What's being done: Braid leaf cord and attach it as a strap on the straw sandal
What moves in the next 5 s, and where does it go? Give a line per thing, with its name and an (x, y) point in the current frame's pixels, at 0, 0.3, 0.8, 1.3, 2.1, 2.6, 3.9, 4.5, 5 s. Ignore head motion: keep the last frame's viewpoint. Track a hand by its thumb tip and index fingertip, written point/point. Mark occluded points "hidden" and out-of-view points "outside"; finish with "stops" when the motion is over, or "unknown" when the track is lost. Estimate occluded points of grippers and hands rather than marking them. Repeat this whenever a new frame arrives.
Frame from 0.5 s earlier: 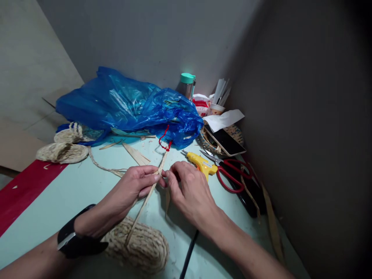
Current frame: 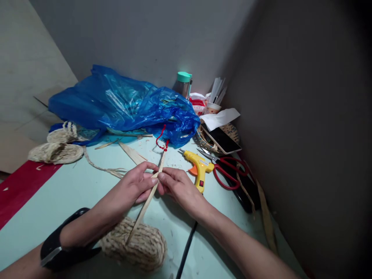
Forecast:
braided leaf cord: (158, 174) (159, 175) (162, 173) (161, 177) (157, 174) (156, 181) (159, 184) (155, 182) (156, 184)
left hand: (162, 175)/(162, 175) (157, 182)/(152, 195) (157, 169)/(155, 174) unknown
right hand: (159, 173)/(162, 190) (161, 175)/(162, 192) (159, 175)/(154, 190) (168, 187)/(164, 190) (156, 174)/(158, 187) (156, 176)/(164, 195) (161, 195)/(163, 198) (159, 177)/(164, 191) (157, 184)/(166, 202)

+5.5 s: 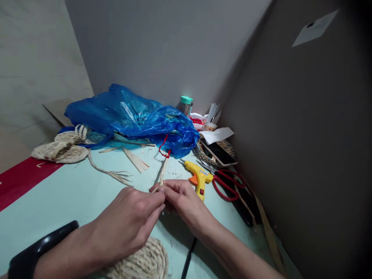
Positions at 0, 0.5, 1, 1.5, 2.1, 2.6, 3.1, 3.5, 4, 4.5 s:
left hand: (164, 208)/(159, 220) (166, 184)/(162, 193) (164, 191)/(159, 207) (163, 191)/(164, 205) (162, 191)/(155, 203) (154, 189)/(146, 206) (159, 213)/(156, 227) (160, 210)/(158, 221) (168, 196)/(161, 202) (165, 197)/(158, 208)
right hand: (158, 187)/(153, 201) (157, 189)/(153, 209) (162, 209)/(159, 209) (163, 181)/(164, 198) (155, 184)/(151, 198) (157, 185)/(155, 202) (162, 190)/(158, 206) (160, 190)/(155, 198) (164, 201)/(159, 210) (152, 221)/(150, 225)

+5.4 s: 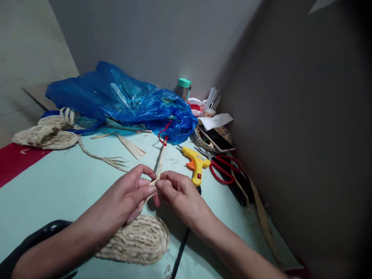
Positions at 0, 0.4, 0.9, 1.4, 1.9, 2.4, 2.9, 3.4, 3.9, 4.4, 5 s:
left hand: (161, 180)/(155, 182) (157, 201)/(160, 214) (157, 173)/(155, 177) (160, 183)/(156, 185) (154, 191)/(147, 203) (158, 185)/(156, 191) (157, 190)/(150, 204) (151, 203)/(149, 215) (156, 197)/(154, 204) (158, 185)/(154, 190) (154, 193)/(147, 203)
right hand: (156, 181)/(156, 193) (158, 180)/(155, 195) (156, 177)/(154, 188) (159, 188)/(156, 193) (155, 217)/(148, 208) (157, 178)/(160, 181) (153, 185)/(156, 193) (158, 188)/(158, 195) (152, 190)/(158, 189) (153, 191)/(157, 193) (154, 199)/(157, 207)

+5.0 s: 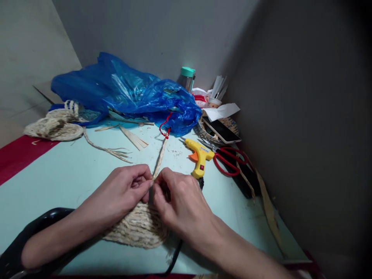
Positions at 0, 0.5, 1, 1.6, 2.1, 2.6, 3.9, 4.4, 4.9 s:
braided leaf cord: (159, 161) (158, 157) (155, 159) (160, 159) (160, 155) (160, 161) (152, 153) (150, 154) (133, 153)
red string: (164, 129) (164, 129) (164, 129) (164, 118) (168, 118) (160, 118) (169, 123) (169, 117) (166, 123)
left hand: (156, 182)/(149, 192) (158, 176)/(149, 184) (153, 176)/(150, 190) (152, 173)/(144, 189) (152, 173)/(146, 189) (153, 173)/(143, 192) (147, 171)/(144, 180) (147, 171)/(142, 179) (130, 167)/(125, 176)
right hand: (155, 188)/(159, 195) (148, 197)/(145, 202) (174, 154)/(170, 154) (163, 137)/(167, 133) (164, 130)/(168, 127) (158, 136)/(162, 130) (167, 123)/(172, 120) (163, 123)/(169, 120) (161, 126)/(167, 122)

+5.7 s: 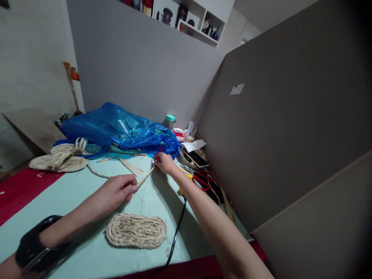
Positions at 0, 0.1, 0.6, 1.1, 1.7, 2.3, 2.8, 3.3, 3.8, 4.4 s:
red string: (157, 160) (156, 158) (157, 157) (159, 150) (158, 153) (158, 152) (155, 157) (145, 166) (160, 165) hidden
left hand: (140, 186)/(131, 195) (138, 184)/(128, 194) (131, 178)/(124, 186) (138, 187)/(128, 193) (137, 181)/(128, 190) (137, 188)/(127, 193) (141, 181)/(130, 191) (141, 177)/(128, 186) (140, 179)/(130, 187) (137, 174)/(129, 183)
right hand: (152, 163)/(154, 159) (151, 163)/(154, 159) (152, 170)/(152, 166) (154, 164)/(155, 159) (155, 168)/(154, 164) (157, 163)/(157, 159) (153, 164)/(152, 158) (151, 168)/(152, 164) (155, 165)/(156, 161) (155, 170)/(154, 167)

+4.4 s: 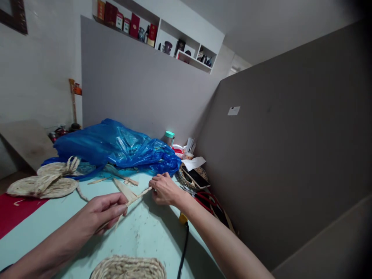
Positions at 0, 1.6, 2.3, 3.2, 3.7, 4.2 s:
braided leaf cord: (138, 198) (137, 179) (149, 210) (161, 240) outside outside
red string: hidden (150, 172) (159, 198) stops
left hand: (135, 205)/(124, 215) (119, 201)/(114, 196) (140, 226)/(136, 234) (124, 268)/(113, 271) outside unknown
right hand: (153, 193)/(152, 190) (145, 175)/(142, 175) (169, 191)/(165, 190) (206, 214)/(200, 207) (200, 217)/(187, 211) (192, 265)/(182, 256)

